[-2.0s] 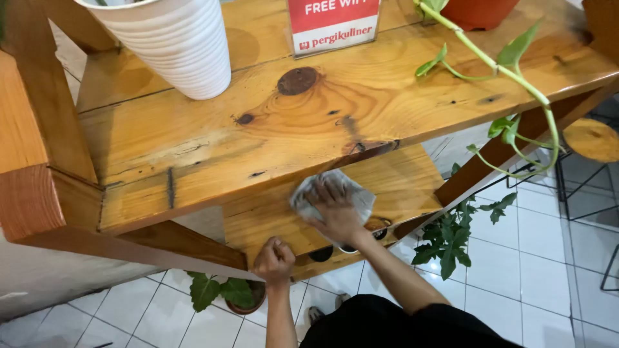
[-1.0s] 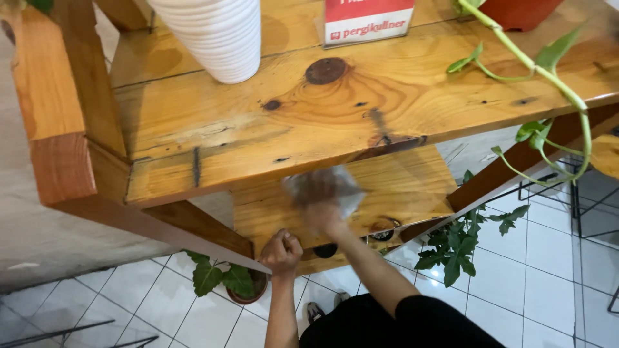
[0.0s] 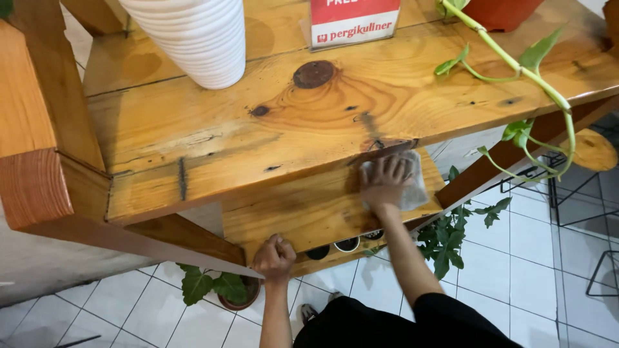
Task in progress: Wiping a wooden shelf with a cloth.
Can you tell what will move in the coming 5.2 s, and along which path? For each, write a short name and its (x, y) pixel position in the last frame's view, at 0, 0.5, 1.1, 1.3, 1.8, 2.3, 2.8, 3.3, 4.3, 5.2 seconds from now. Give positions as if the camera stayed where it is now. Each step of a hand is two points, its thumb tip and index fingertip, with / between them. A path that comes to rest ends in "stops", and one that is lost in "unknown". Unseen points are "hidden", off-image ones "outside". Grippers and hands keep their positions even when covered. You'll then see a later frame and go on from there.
gray cleaning cloth: (395, 180) (385, 188) (410, 174) (399, 178) (415, 165) (415, 165) (413, 165) (404, 173) (358, 203) (336, 185)
right hand: (356, 172)/(377, 157) (356, 193)/(368, 171) (376, 171)/(394, 149) (365, 176)/(385, 153) (382, 156)/(400, 138) (384, 159)/(400, 140) (380, 155)/(397, 137) (368, 167)/(381, 154) (332, 219)/(336, 188) (297, 186)/(316, 167)

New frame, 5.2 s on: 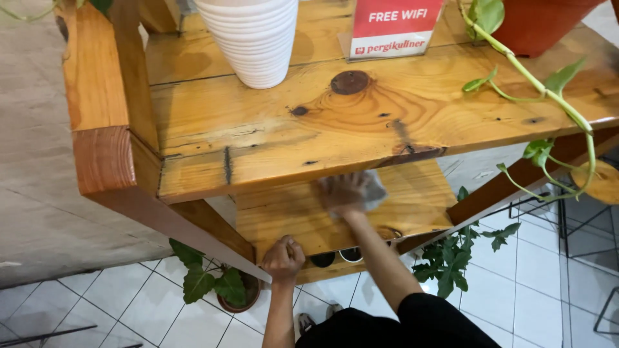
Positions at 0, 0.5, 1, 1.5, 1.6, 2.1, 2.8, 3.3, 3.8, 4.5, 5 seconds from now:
gray cleaning cloth: (354, 191) (352, 199) (349, 207) (341, 209) (334, 200) (324, 201) (278, 205) (316, 191) (370, 190) (383, 195) (409, 186)
right hand: (317, 187)/(336, 172) (322, 203)/(334, 175) (313, 215)/(323, 187) (306, 221)/(314, 191) (300, 204)/(307, 178) (293, 209)/(296, 184) (256, 214)/(253, 202) (283, 190)/(285, 182) (334, 181)/(347, 178) (348, 192)/(358, 167) (373, 176)/(383, 166)

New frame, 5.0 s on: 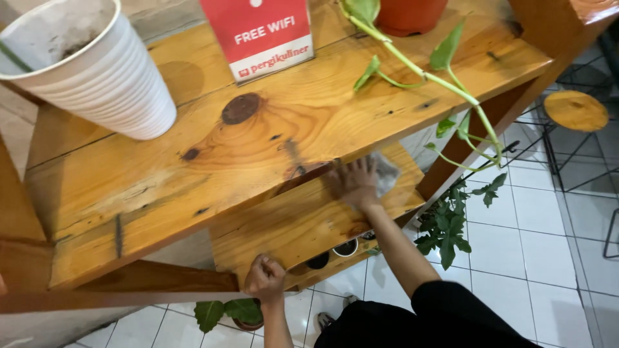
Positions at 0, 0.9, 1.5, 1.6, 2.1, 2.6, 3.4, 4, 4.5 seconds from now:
gray cleaning cloth: (367, 176) (388, 177) (389, 177) (386, 170) (387, 176) (378, 184) (342, 193) stops
right hand: (328, 176)/(339, 162) (357, 182)/(363, 160) (357, 176)/(368, 156) (346, 166)/(359, 142) (352, 176)/(364, 156) (342, 193)/(354, 165) (310, 201)/(317, 180) (317, 216)/(319, 191) (317, 204)/(321, 182)

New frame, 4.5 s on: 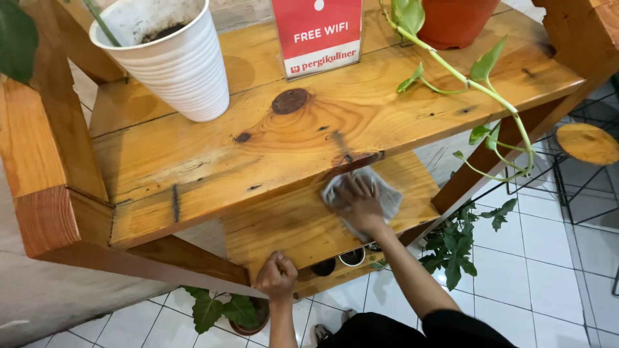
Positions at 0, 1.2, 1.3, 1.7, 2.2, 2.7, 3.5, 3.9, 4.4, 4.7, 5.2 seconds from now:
gray cleaning cloth: (361, 199) (379, 204) (393, 197) (356, 207) (346, 211) (351, 206) (379, 198) (368, 212) (375, 199) (405, 179) (401, 186)
left hand: (275, 255)/(277, 253) (277, 254)/(277, 252) (277, 254)/(278, 251) (274, 253)/(276, 252) (274, 253)/(275, 250) (274, 252)/(276, 250) (277, 251)/(280, 249) (276, 250)/(278, 247) (276, 251)/(277, 248) (282, 249)/(283, 248) (284, 243)/(282, 244)
right hand: (334, 205)/(338, 185) (351, 217)/(354, 196) (363, 208)/(367, 187) (336, 225)/(331, 208) (328, 232)/(324, 212) (331, 221)/(324, 203) (345, 208)/(350, 191) (344, 227)/(344, 208) (350, 211)/(352, 185) (369, 177)/(380, 157) (372, 193)/(381, 171)

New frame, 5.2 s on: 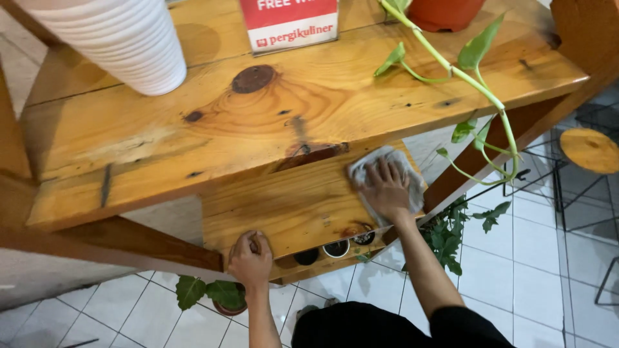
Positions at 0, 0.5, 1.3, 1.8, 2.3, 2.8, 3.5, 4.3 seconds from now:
gray cleaning cloth: (386, 182) (372, 197) (338, 177) (340, 180) (345, 190) (349, 196) (341, 181) (330, 202)
left hand: (256, 233)/(254, 233) (252, 228)/(249, 231) (243, 227)/(244, 231) stops
right hand: (354, 187)/(367, 164) (343, 208)/(344, 185) (306, 182)/(313, 161) (307, 187)/(316, 167) (313, 201)/(318, 178) (321, 212)/(323, 190) (308, 188)/(315, 167) (306, 224)/(304, 199)

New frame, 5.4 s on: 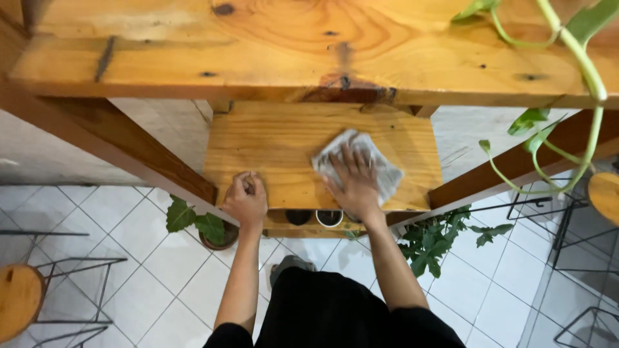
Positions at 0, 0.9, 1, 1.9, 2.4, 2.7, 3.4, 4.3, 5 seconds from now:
gray cleaning cloth: (357, 168) (388, 157) (369, 153) (406, 164) (399, 167) (386, 144) (336, 157) (345, 147) (253, 135)
left hand: (251, 172)/(251, 175) (248, 175)/(251, 179) (249, 175)/(251, 179) (253, 175)/(254, 179) (254, 174)/(253, 176) (251, 174)/(252, 178) (247, 172)/(246, 176) (240, 219)/(229, 199) (236, 234)/(227, 206)
right hand: (325, 178)/(332, 153) (349, 156)/(365, 137) (330, 159)/(344, 138) (367, 168)/(380, 145) (368, 165)/(375, 145) (354, 146)/(361, 123) (308, 159)/(312, 138) (301, 129)/(317, 129) (218, 129)/(242, 100)

